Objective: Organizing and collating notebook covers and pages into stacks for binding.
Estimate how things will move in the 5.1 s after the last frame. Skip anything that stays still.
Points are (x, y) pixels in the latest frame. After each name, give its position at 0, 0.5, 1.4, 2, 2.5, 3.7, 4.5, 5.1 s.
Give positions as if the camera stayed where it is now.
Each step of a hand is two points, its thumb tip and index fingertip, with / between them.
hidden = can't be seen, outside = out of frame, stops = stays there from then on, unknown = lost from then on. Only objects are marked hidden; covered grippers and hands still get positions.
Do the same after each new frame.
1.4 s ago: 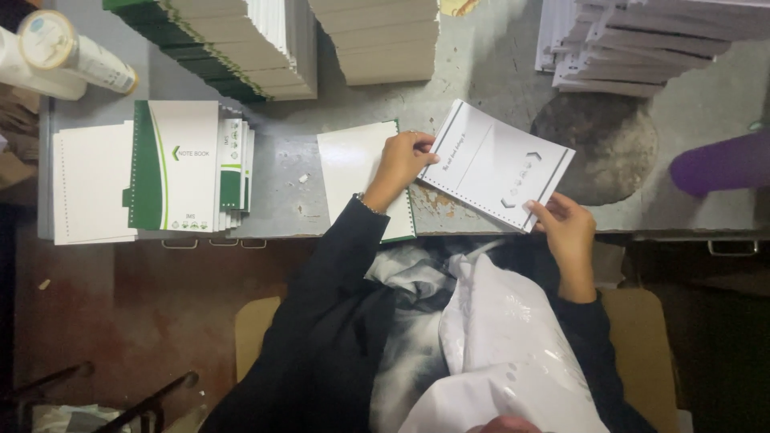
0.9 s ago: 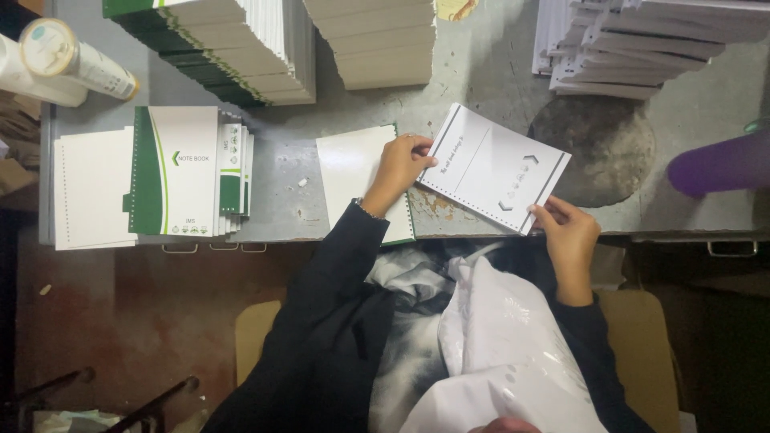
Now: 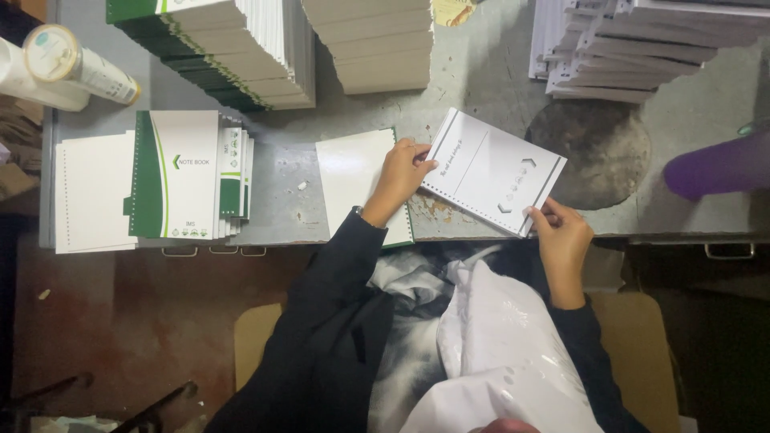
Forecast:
green and white notebook cover: (361, 188) (361, 188) (361, 188) (361, 188) (361, 188) (448, 154) (488, 168) (488, 168)
left hand: (433, 163)/(429, 148) (432, 162)/(429, 147) (436, 173)/(422, 143) (426, 192)/(424, 155) (424, 192)/(425, 157) (374, 170)/(365, 156) (434, 162)/(419, 145) (434, 165)/(419, 147)
right hand: (531, 210)/(546, 200) (534, 211)/(549, 199) (524, 213)/(554, 195) (507, 238)/(539, 203) (509, 236)/(539, 204) (494, 197)/(502, 174) (521, 211)/(551, 194) (515, 225)/(512, 239)

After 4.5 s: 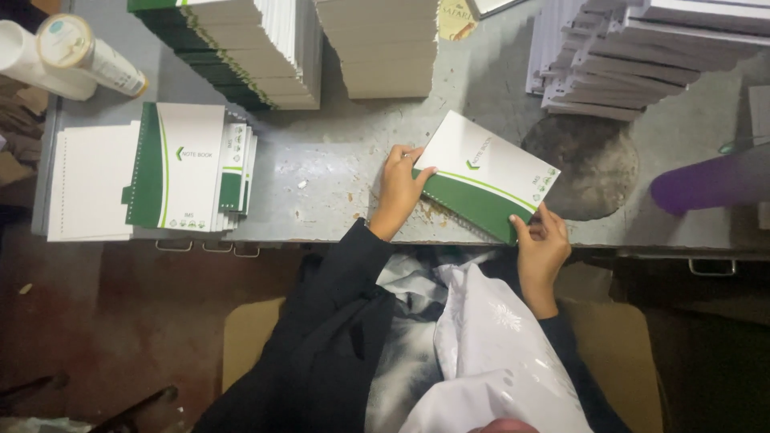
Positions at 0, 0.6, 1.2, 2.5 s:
green and white notebook cover: (485, 177) (485, 176) (481, 196) (449, 202)
left hand: (433, 167)/(419, 150) (433, 169)/(420, 152) (430, 184)/(419, 167) (396, 206)/(383, 183)
right hand: (516, 219)/(544, 202) (510, 231)/(506, 246) (500, 263)/(498, 268) (492, 217)/(498, 196)

